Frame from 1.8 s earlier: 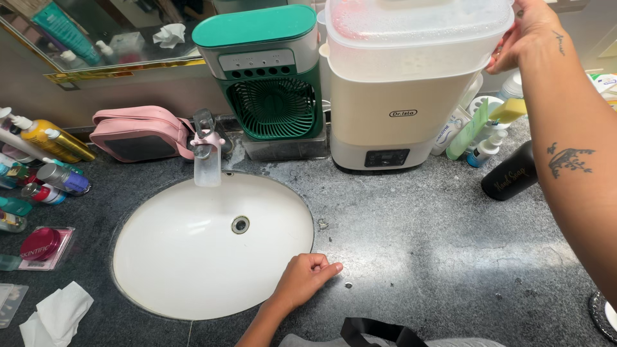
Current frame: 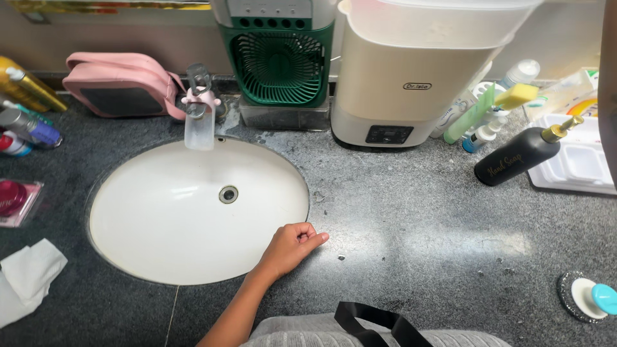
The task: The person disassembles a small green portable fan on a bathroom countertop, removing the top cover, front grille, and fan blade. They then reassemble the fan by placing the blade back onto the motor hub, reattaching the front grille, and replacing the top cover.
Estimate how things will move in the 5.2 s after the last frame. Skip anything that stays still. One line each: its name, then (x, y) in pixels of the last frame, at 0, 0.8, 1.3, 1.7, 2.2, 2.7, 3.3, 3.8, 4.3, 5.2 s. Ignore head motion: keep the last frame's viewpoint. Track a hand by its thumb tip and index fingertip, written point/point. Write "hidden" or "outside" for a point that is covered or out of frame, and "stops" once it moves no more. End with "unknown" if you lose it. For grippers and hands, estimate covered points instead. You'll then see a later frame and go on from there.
white USB power adapter: hidden hidden (282, 74) (301, 128) (311, 116) (315, 116) (322, 146) (334, 155) (339, 146) (334, 107)
white USB cable: hidden hidden (275, 32) (305, 69) (308, 56) (315, 64) (325, 82) (335, 93) (341, 82) (338, 54)
left hand: (325, 238)/(309, 250) (277, 168)/(262, 184) (236, 52)/(260, 59) (248, 85)/(259, 88) (236, 85)/(213, 73) (248, 122)/(251, 101) outside/(249, 317) outside/(289, 307) outside/(321, 326) (251, 114)/(203, 69)

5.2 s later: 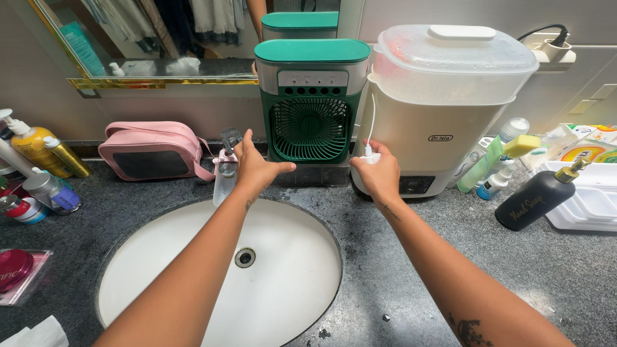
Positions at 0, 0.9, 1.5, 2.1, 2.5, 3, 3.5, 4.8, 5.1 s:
green portable fan body: (310, 116) (310, 111) (304, 106) (288, 108) (306, 151) (396, 233) (552, 290) (441, 310) (442, 312)
green oval fan lid: (311, 50) (297, 50) (291, 51) (264, 44) (292, 81) (434, 188) outside (479, 268) (477, 262)
white USB power adapter: (370, 159) (346, 138) (345, 128) (339, 130) (365, 179) (461, 272) outside outside (507, 335)
white USB cable: (373, 114) (356, 105) (356, 89) (348, 87) (377, 134) (472, 240) outside (590, 312) (577, 277)
left hand: (293, 169)/(247, 130) (280, 134)/(267, 107) (272, 117)/(263, 102) (247, 121)/(239, 103) (257, 166)/(248, 141) (320, 235)/(316, 192) (449, 260)/(446, 228) (379, 301)/(369, 267) (383, 301)/(368, 267)
right hand: (354, 161)/(367, 141) (333, 141)/(357, 105) (332, 131)/(351, 90) (324, 136)/(342, 80) (348, 183)/(370, 119) (435, 273)/(478, 196) outside outside/(525, 299) (493, 342)/(509, 305)

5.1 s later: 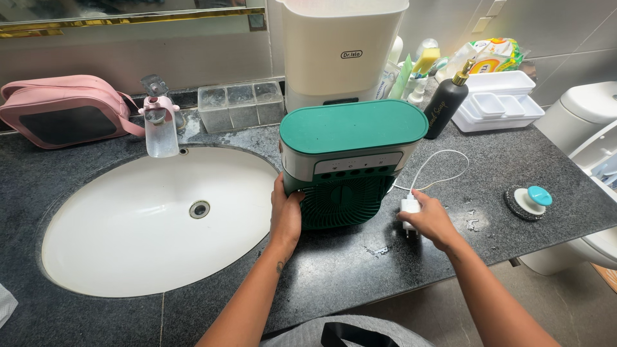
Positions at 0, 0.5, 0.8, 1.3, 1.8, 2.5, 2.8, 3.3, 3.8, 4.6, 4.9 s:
white USB power adapter: (410, 211) (392, 212) (392, 216) (402, 222) (398, 247) (396, 236) (400, 229) (392, 230) (389, 228) (415, 221) (417, 227)
white USB cable: (453, 152) (442, 163) (439, 161) (453, 167) (456, 201) (456, 198) (454, 197) (472, 179) (469, 184) stops
left hand: (298, 190)/(287, 171) (296, 191)/(292, 172) (294, 190)/(296, 171) (369, 244)/(354, 232) (397, 240)/(403, 250) (400, 229)/(404, 240) (402, 223)/(406, 234) (391, 223)/(395, 233) (387, 223)/(387, 226) (406, 224)/(411, 223) (405, 233)/(402, 228)
right hand: (398, 217)/(412, 190) (382, 217)/(400, 187) (380, 224)/(407, 196) (393, 222)/(402, 217) (409, 231)/(398, 240) (406, 222)/(396, 226) (408, 218)/(401, 218) (455, 190)/(447, 193) (435, 204)/(440, 211) (414, 226)/(410, 214) (418, 233)/(421, 211)

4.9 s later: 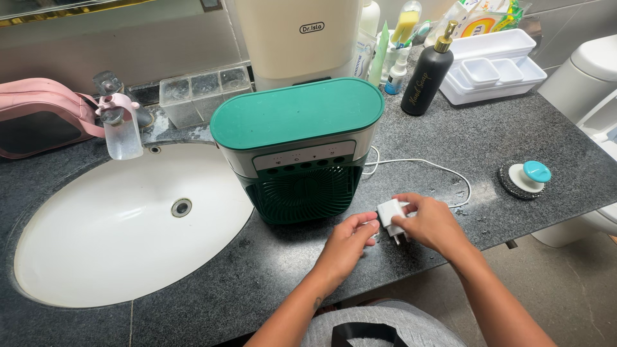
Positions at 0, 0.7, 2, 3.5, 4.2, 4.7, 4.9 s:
green portable fan body: (303, 179) (303, 179) (313, 210) (303, 223) (314, 191) (324, 230) (310, 210)
green oval fan lid: (297, 113) (297, 113) (335, 273) (338, 295) (331, 245) (315, 189) (308, 159)
white USB cable: (445, 169) (453, 167) (318, 198) (332, 172) (357, 125) (434, 212) (409, 179)
left hand: (374, 224)/(374, 218) (286, 163)/(269, 144) (307, 320)/(262, 235) (310, 329)/(271, 248) (314, 297)/(266, 205) (304, 242)/(260, 159) (297, 210)/(255, 133)
right hand: (393, 222)/(398, 198) (386, 185)/(385, 149) (333, 201)/(328, 207) (320, 219)/(322, 217) (420, 112)/(419, 117) (422, 181)/(425, 178) (418, 195)/(417, 177)

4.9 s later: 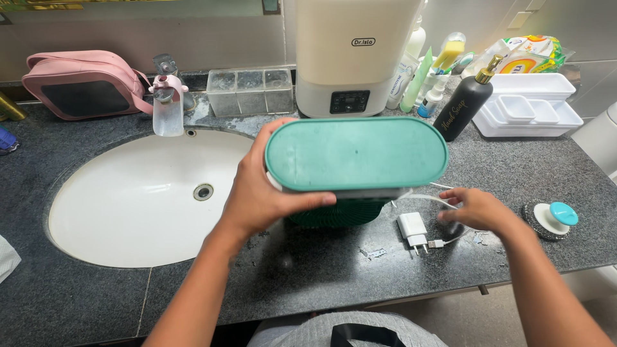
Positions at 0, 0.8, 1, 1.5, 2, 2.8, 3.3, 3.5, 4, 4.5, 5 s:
green portable fan body: (345, 204) (340, 182) stops
green oval fan lid: (356, 153) (340, 117) stops
white USB cable: (434, 199) (431, 184) (431, 184) (431, 184) (459, 210) (452, 184) (465, 198) (459, 185) (490, 224) stops
left hand: (333, 202)/(302, 125) (322, 158)/(296, 102) (319, 157)/(292, 101) (300, 158)/(277, 103) (310, 161)/(287, 104) (313, 155)/(288, 101) (320, 150)/(295, 100) stops
right hand: (441, 215)/(442, 198) (342, 172)/(312, 85) (337, 165)/(321, 92) (383, 69)/(361, 31) (376, 200)/(385, 189) (418, 141)/(422, 132) (461, 203)/(476, 209) (450, 185)/(468, 195) (453, 147)/(468, 148) (361, 128)/(346, 56) (335, 169)/(318, 88)

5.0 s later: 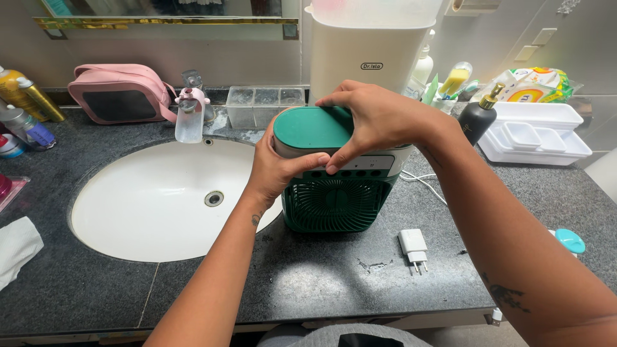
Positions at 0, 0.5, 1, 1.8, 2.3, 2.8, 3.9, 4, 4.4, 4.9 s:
green portable fan body: (337, 188) (337, 188) (337, 188) (337, 188) (337, 188) (337, 188) (339, 177) (337, 176) (328, 215) (327, 220)
green oval fan lid: (339, 128) (341, 126) (445, 51) (471, 159) (443, 193) (426, 194) (422, 191) stops
left hand: (324, 158)/(304, 112) (326, 159)/(306, 116) (327, 163)/(303, 111) (327, 164)/(304, 112) (329, 166)/(303, 113) (326, 169)/(301, 115) (317, 159)/(307, 160) (310, 147)/(307, 162) (294, 179)/(296, 216) (294, 191)/(293, 218)
right hand: (336, 177)/(325, 103) (335, 176)/(327, 99) (474, 23)/(431, 9) (515, 137)/(460, 122) (454, 168)/(431, 174) (437, 177)/(440, 186) (389, 156)/(377, 161) (390, 149)/(377, 160) (372, 184)/(365, 204) (369, 196)/(372, 216)

